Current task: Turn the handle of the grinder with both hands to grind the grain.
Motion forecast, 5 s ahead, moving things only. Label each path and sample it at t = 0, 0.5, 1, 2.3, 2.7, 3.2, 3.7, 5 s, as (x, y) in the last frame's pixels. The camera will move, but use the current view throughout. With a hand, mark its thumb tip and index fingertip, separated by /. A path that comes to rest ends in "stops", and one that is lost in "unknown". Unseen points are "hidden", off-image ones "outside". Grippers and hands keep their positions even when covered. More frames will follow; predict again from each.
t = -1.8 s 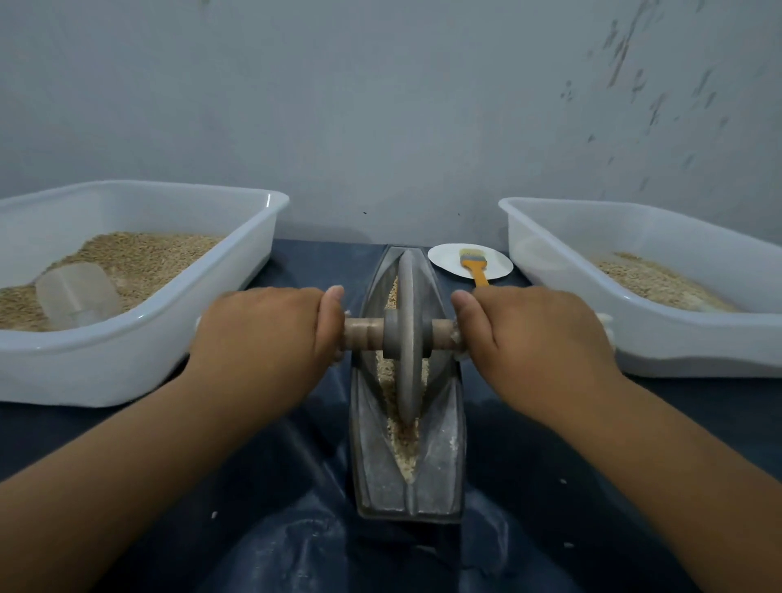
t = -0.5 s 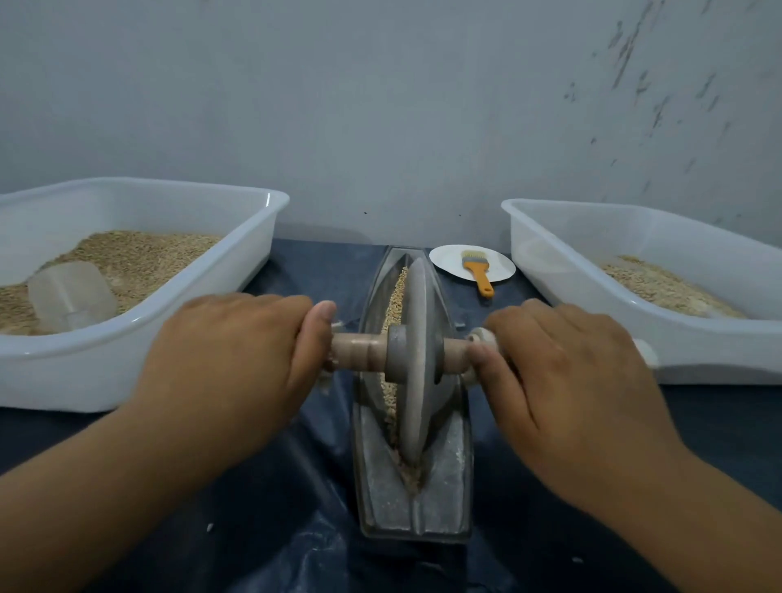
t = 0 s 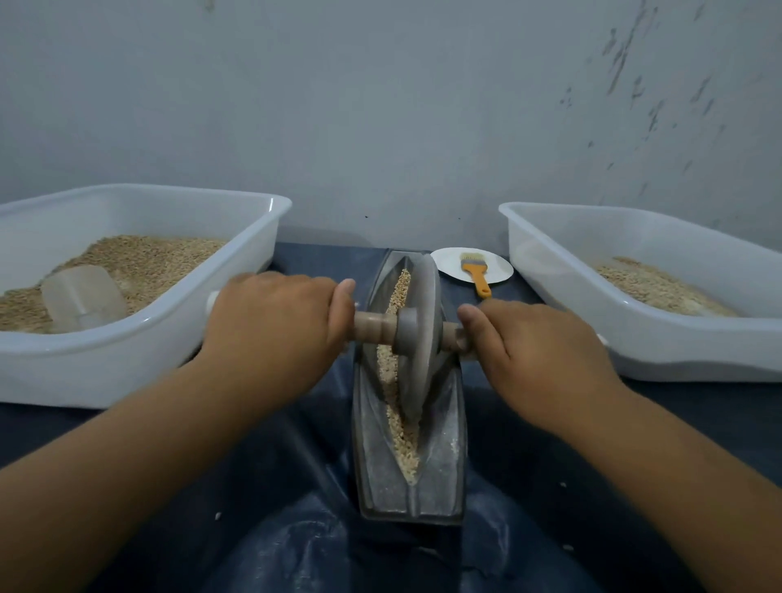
metal grinding wheel with wooden axle handles: (419, 333) (402, 319) (410, 320) (414, 321) (418, 348) (412, 363) (409, 328) (414, 302)
left hand: (350, 283)/(323, 316) (334, 288)/(319, 306) (334, 301)/(332, 271) (338, 288)/(337, 265) (330, 293)/(304, 342) (297, 311)/(273, 373) (329, 306)/(320, 296) (316, 288)/(315, 258)
right hand: (469, 303)/(486, 346) (443, 279)/(470, 316) (454, 293)/(475, 325) (459, 289)/(480, 323) (475, 328)/(485, 357) (492, 317)/(525, 376) (457, 279)/(487, 338) (471, 259)/(495, 307)

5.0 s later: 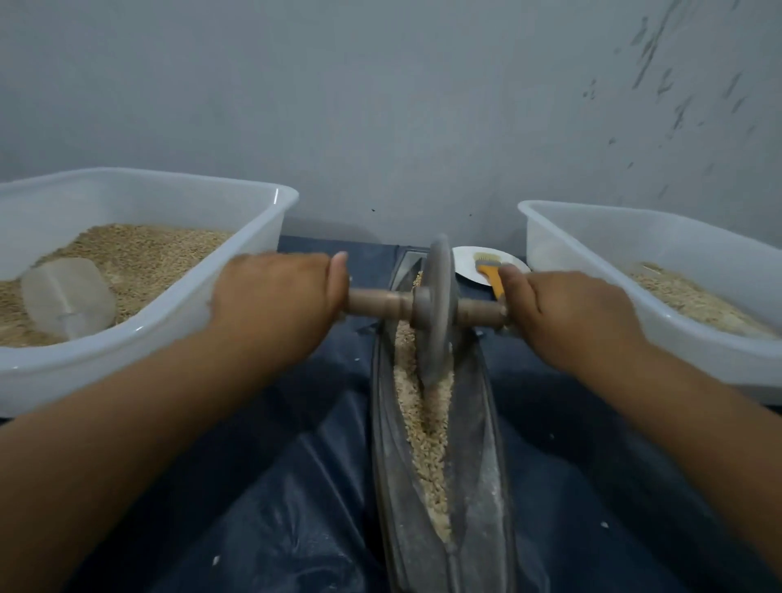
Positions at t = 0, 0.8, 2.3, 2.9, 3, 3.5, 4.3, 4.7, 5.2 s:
metal grinding wheel with wooden axle handles: (436, 309) (435, 329) (447, 355) (442, 367) (438, 362) (447, 370) (445, 376) (445, 360) (445, 368)
left hand: (327, 291)/(326, 258) (328, 294)/(309, 283) (311, 312)/(301, 304) (312, 319)/(284, 364) (327, 309)/(293, 351) (351, 296)/(317, 359) (355, 296)/(320, 366) (366, 291)/(327, 348) (362, 292)/(326, 356)
right hand: (502, 265)/(524, 318) (519, 281)/(528, 335) (536, 315)/(559, 380) (536, 313)/(557, 385) (531, 305)/(554, 378) (500, 313)/(539, 390) (488, 314)/(542, 392) (488, 311)/(530, 375) (491, 314)/(540, 384)

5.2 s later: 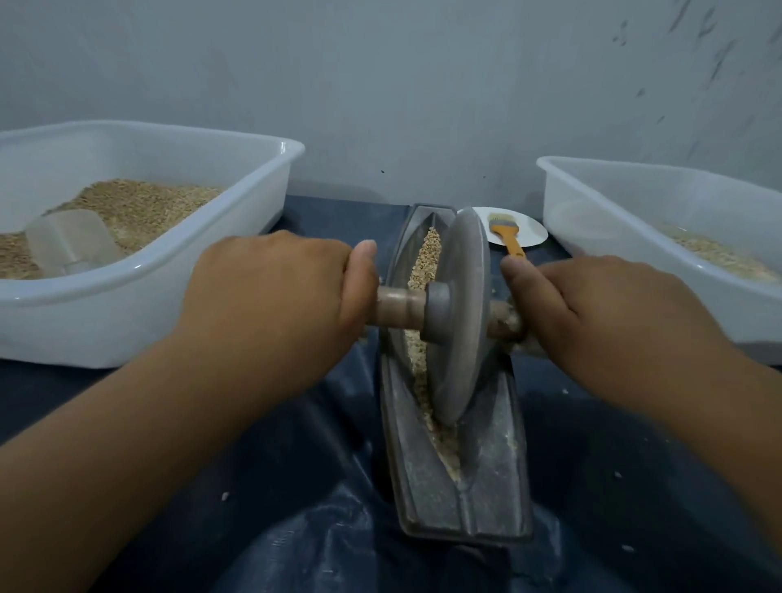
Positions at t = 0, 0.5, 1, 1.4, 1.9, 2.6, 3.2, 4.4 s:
metal grinding wheel with wooden axle handles: (457, 313) (459, 319) (460, 320) (457, 310) (465, 319) (465, 322) (451, 297) (458, 325)
left hand: (371, 231)/(334, 300) (363, 237)/(323, 309) (360, 240)/(318, 311) (364, 234)/(326, 297) (366, 232)/(322, 303) (349, 234)/(308, 303) (362, 229)/(325, 271) (338, 237)/(302, 314)
right hand: (508, 256)/(557, 333) (516, 259)/(558, 334) (516, 262)/(569, 340) (511, 258)/(554, 329) (518, 261)/(545, 330) (527, 260)/(558, 340) (515, 245)/(531, 310) (533, 265)/(566, 342)

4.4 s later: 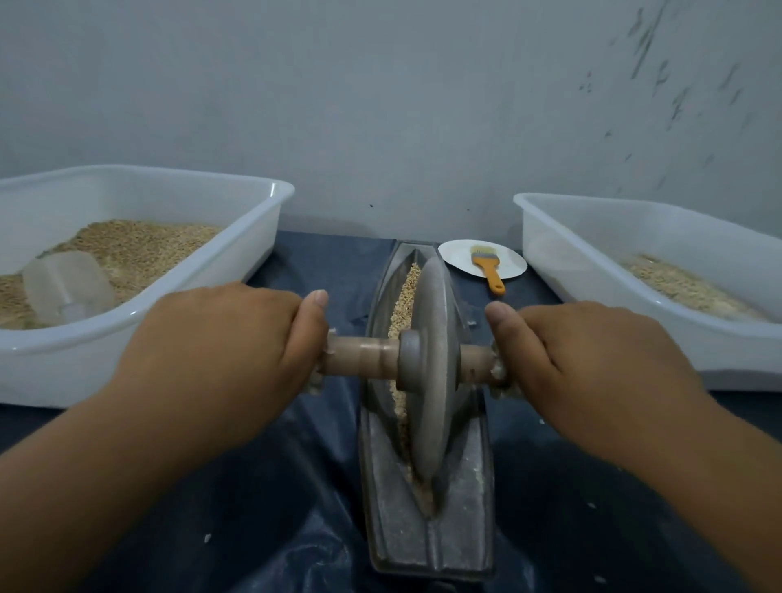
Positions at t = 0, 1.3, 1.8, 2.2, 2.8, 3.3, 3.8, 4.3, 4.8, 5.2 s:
metal grinding wheel with wooden axle handles: (431, 363) (420, 272) (418, 360) (428, 306) (436, 349) (429, 274) (433, 343) (422, 276) (427, 312) (422, 269)
left hand: (319, 284)/(286, 355) (345, 255)/(336, 228) (325, 303)/(280, 358) (350, 285)/(355, 235) (377, 291)/(329, 340) (388, 237)/(365, 267) (386, 281)/(334, 336) (368, 255)/(360, 258) (385, 251)/(351, 298) (379, 240)/(367, 238)
right hand: (496, 308)/(533, 376) (477, 228)/(495, 274) (500, 305)/(541, 367) (490, 261)/(519, 297) (491, 305)/(528, 372) (467, 234)/(476, 286) (475, 301)/(519, 363) (459, 230)/(480, 282) (465, 268)/(500, 324) (459, 228)/(484, 276)

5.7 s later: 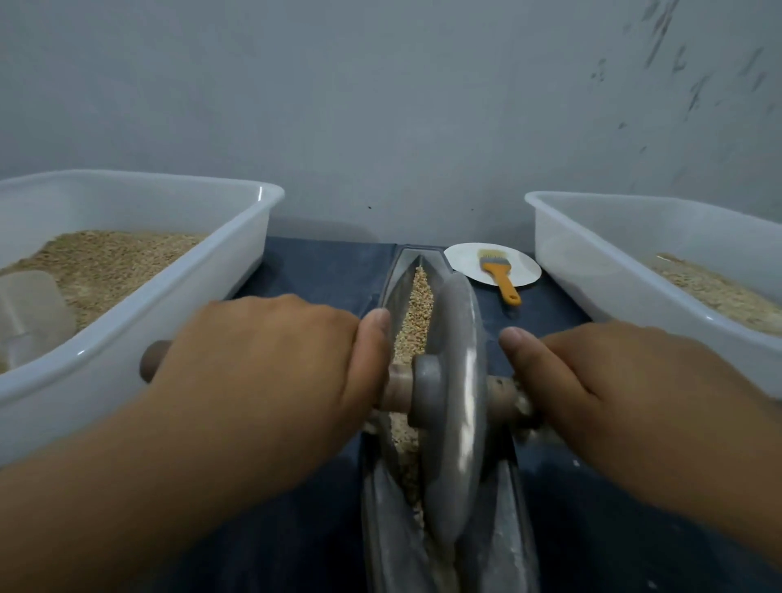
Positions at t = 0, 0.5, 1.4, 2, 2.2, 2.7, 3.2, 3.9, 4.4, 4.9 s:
metal grinding wheel with wooden axle handles: (452, 396) (430, 272) (433, 301) (445, 377) (452, 418) (427, 276) (444, 401) (441, 312) (436, 367) (448, 320)
left hand: (385, 309)/(320, 383) (361, 259)/(352, 265) (379, 244)/(360, 262) (377, 298)/(322, 363) (362, 324)/(302, 408) (366, 249)/(368, 215) (354, 313)/(296, 385) (344, 299)/(349, 286) (362, 310)/(322, 363) (387, 252)/(347, 292)
right hand: (514, 322)/(491, 387) (474, 223)/(496, 276) (492, 248)/(508, 309) (520, 320)/(569, 398) (570, 343)/(502, 367) (494, 226)/(508, 281) (557, 341)/(574, 407) (507, 267)/(526, 327) (513, 305)/(556, 375) (508, 279)/(530, 347)

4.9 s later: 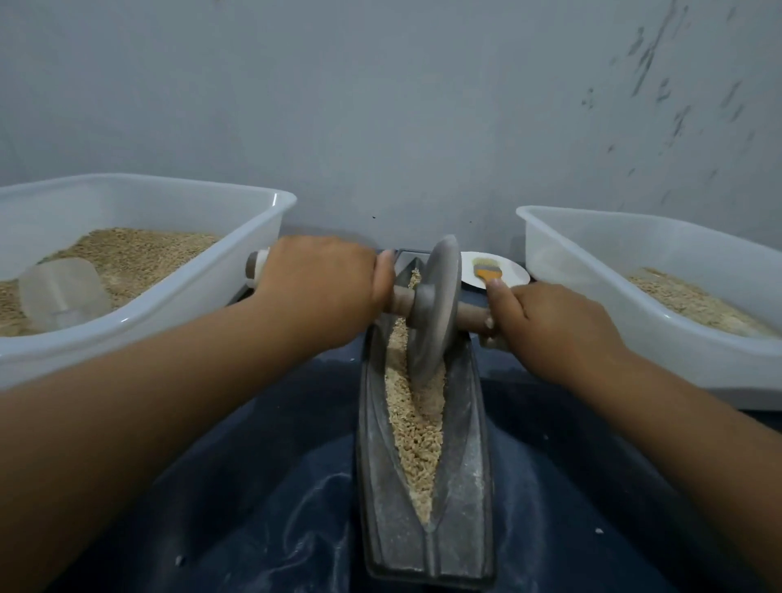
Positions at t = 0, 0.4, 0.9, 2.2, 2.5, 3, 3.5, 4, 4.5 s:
metal grinding wheel with wooden axle handles: (436, 309) (436, 368) (427, 287) (433, 376) (427, 304) (436, 343) (420, 297) (432, 356) (424, 277)
left hand: (385, 248)/(350, 281) (347, 301)/(305, 349) (361, 263)/(358, 247) (357, 303)/(305, 371) (375, 260)/(364, 250) (378, 283)/(331, 323) (354, 283)/(339, 294) (365, 293)/(320, 343) (363, 242)/(348, 242)
right hand: (490, 276)/(508, 336) (515, 308)/(538, 381) (481, 249)/(499, 298) (498, 330)/(529, 394) (466, 257)/(489, 311) (482, 304)/(518, 362) (468, 253)/(490, 304) (481, 309)/(492, 371) (468, 234)/(481, 283)

